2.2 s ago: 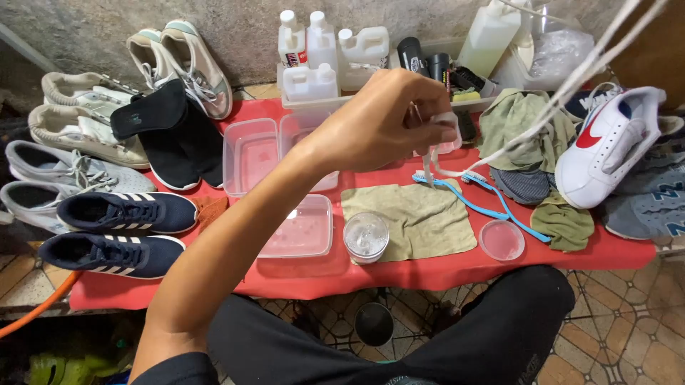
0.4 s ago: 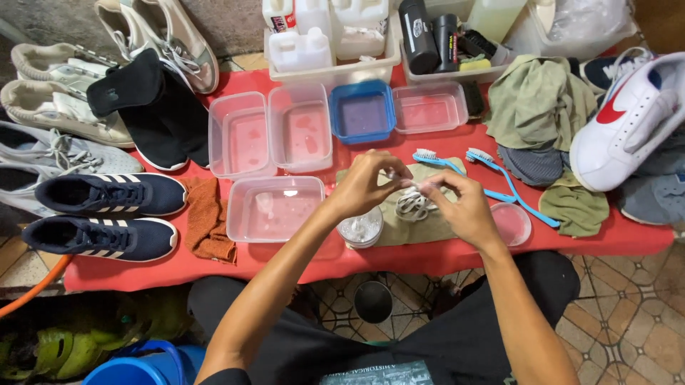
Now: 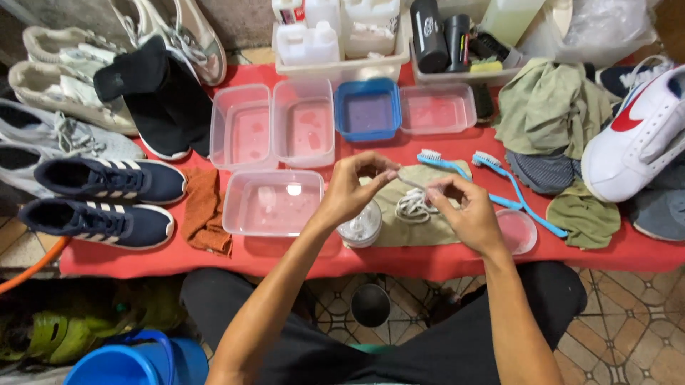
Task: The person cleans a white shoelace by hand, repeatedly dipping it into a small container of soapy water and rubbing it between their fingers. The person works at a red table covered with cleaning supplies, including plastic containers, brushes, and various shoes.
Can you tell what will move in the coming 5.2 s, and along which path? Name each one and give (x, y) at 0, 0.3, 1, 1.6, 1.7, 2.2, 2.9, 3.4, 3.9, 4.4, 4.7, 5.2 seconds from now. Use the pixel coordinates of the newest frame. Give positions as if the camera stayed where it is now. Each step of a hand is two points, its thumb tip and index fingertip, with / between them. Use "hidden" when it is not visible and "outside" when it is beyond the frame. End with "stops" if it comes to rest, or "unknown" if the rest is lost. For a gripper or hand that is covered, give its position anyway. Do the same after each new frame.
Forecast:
white shoelace: (413, 201) (416, 207) (411, 184) (408, 180) (409, 181) (417, 192) (411, 190) stops
left hand: (400, 175)/(400, 166) (405, 180)/(403, 170) (399, 168)/(402, 159) (403, 166)/(401, 163) (400, 163)/(398, 160) (359, 140)/(358, 141) (402, 181)/(406, 172) (392, 177)/(387, 161) (410, 188)/(410, 183) (395, 171)/(395, 173) (382, 162)/(380, 165) (370, 156)/(367, 156)
right hand: (428, 192)/(426, 187) (405, 184)/(403, 178) (409, 180)/(406, 187) (414, 182)/(411, 192) (415, 182)/(412, 193) (432, 188)/(427, 199) (429, 193)/(424, 201) (427, 194)/(423, 201) (421, 197)/(417, 205) (422, 196)/(421, 210) (423, 197)/(423, 210) (428, 195)/(425, 210)

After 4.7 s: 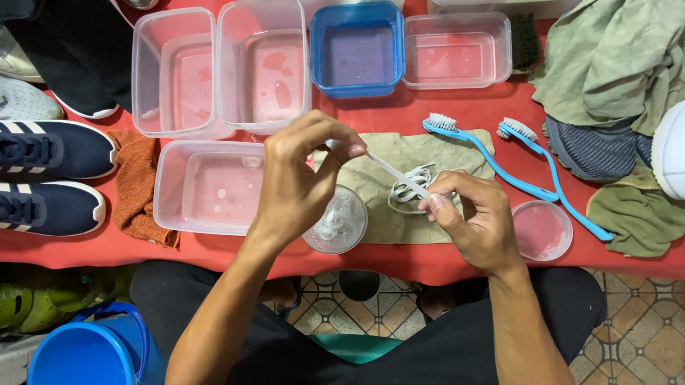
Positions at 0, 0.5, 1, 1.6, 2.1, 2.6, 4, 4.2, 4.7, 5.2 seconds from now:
white shoelace: (410, 185) (411, 185) (411, 185) (411, 187) (410, 182) (409, 181) (403, 175) (404, 177) (425, 188) (442, 192)
left hand: (365, 143)/(363, 149) (346, 133)/(343, 132) (412, 186)/(415, 179) (400, 162)/(387, 164) (365, 130)/(352, 135) (371, 138)/(361, 145) (324, 99)/(309, 103) (343, 122)/(331, 117) (391, 175)/(394, 162) (423, 196)/(424, 195)
right hand: (427, 196)/(424, 214) (434, 194)/(427, 213) (424, 193)/(419, 208) (425, 194)/(421, 211) (428, 195)/(424, 213) (430, 194)/(424, 213) (440, 190)/(425, 188) (438, 189)/(437, 198) (441, 191)/(438, 192) (460, 182)/(453, 181)

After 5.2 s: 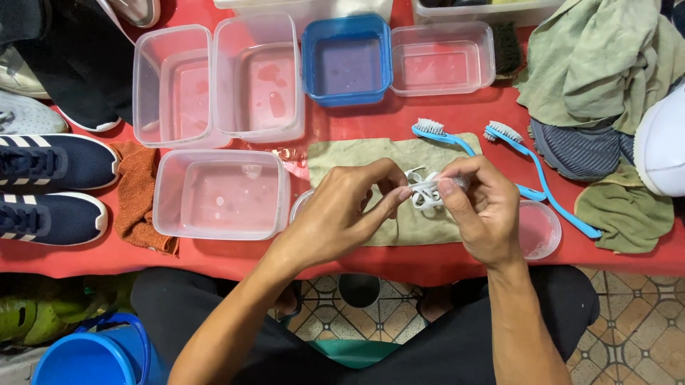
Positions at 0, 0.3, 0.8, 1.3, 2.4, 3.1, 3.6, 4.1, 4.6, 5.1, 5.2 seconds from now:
white shoelace: (425, 191) (421, 190) (423, 189) (436, 177) (437, 182) (435, 178) (435, 180) (436, 182) stops
left hand: (406, 195)/(408, 195) (410, 184)/(413, 181) (410, 190)/(414, 185) (424, 198)/(435, 203) (424, 207)/(434, 202) (418, 213)/(421, 215) (414, 212)/(421, 215) (419, 219)/(431, 222) (416, 226)/(431, 229) stops
right hand: (442, 182)/(436, 181) (430, 185)/(434, 187) (423, 184)/(423, 184) (440, 203)/(430, 205) (449, 204)/(442, 200) (428, 203)/(420, 204) (428, 206)/(419, 206) (427, 222)/(417, 225) (434, 222)/(423, 227) stops

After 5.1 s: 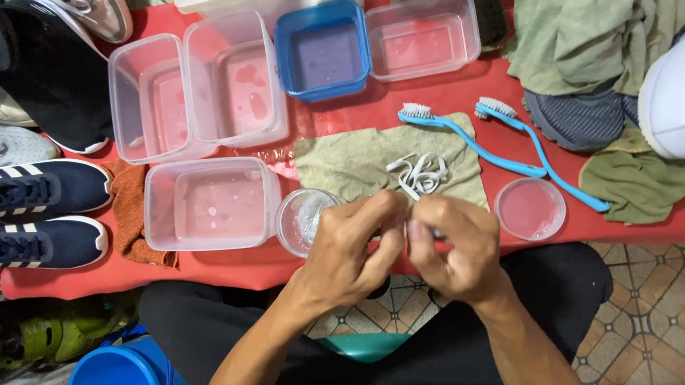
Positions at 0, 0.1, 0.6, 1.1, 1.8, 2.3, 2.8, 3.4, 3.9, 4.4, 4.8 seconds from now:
left hand: (404, 218)/(411, 226) (400, 219)/(411, 224) (399, 215)/(410, 219) (373, 207)/(394, 207) (375, 195)/(389, 206) (395, 206)/(397, 209) (398, 206)/(405, 213) (396, 210)/(407, 215) (397, 213)/(406, 219) (397, 217)/(407, 224) (384, 207)/(391, 214)
right hand: (412, 220)/(406, 226) (415, 217)/(408, 221) (420, 204)/(412, 209) (424, 203)/(410, 214) (412, 195)/(410, 200) (405, 196)/(396, 199) (407, 204)/(395, 208) (415, 214)/(401, 213) (413, 214)/(400, 216) (417, 210)/(402, 212) (417, 195)/(402, 202)

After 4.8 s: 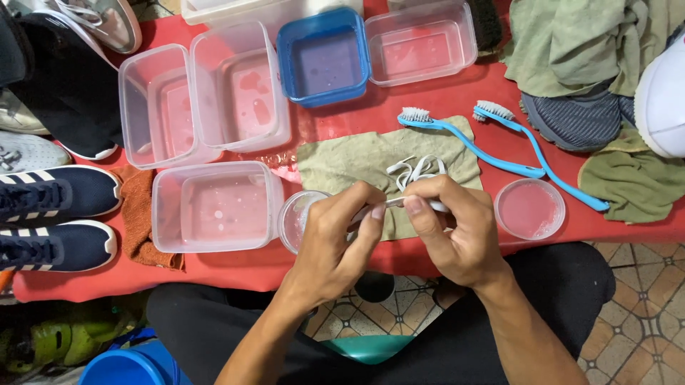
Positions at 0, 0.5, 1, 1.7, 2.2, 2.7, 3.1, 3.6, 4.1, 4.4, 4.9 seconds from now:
white shoelace: (415, 174) (414, 172) (405, 178) (406, 175) (372, 193) (357, 183) (354, 169) (388, 182) (382, 186) (374, 183) (359, 173)
left hand: (381, 207)/(388, 214) (381, 212)/(386, 217) (339, 192)/(346, 205) (371, 191)/(370, 206) (318, 158)/(324, 178) (278, 135)/(291, 155) (275, 139)/(274, 153) (376, 177)/(381, 145) (369, 177)/(365, 177) (345, 165)/(339, 168) (312, 148)/(306, 156)
right hand: (413, 195)/(400, 203) (394, 203)/(384, 214) (393, 205)/(387, 223) (389, 202)/(383, 220) (395, 201)/(385, 217) (394, 198)/(387, 217) (405, 192)/(396, 209) (399, 186)/(392, 204) (393, 189)/(389, 208) (397, 187)/(391, 207) (401, 186)/(396, 206)

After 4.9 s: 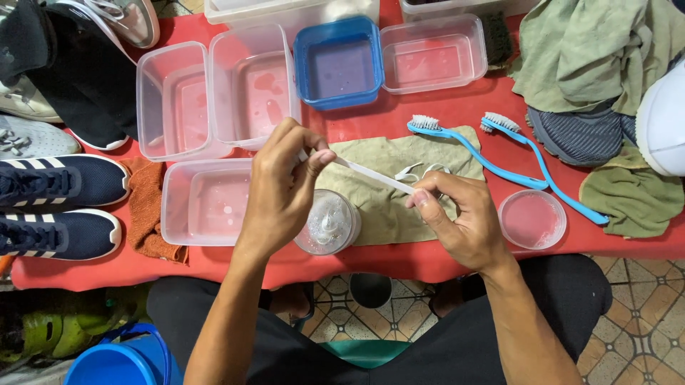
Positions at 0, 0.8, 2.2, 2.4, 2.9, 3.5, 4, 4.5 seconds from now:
white shoelace: (377, 175) (392, 180) (378, 168) (377, 167) (389, 159) (413, 185) (394, 174) (389, 167)
left hand: (333, 148)/(327, 156) (361, 173)/(367, 156) (335, 137)/(328, 145) (337, 136)/(331, 144) (363, 154)/(352, 153) (412, 187)/(413, 186) (375, 156)/(367, 158) (357, 145)/(348, 151)

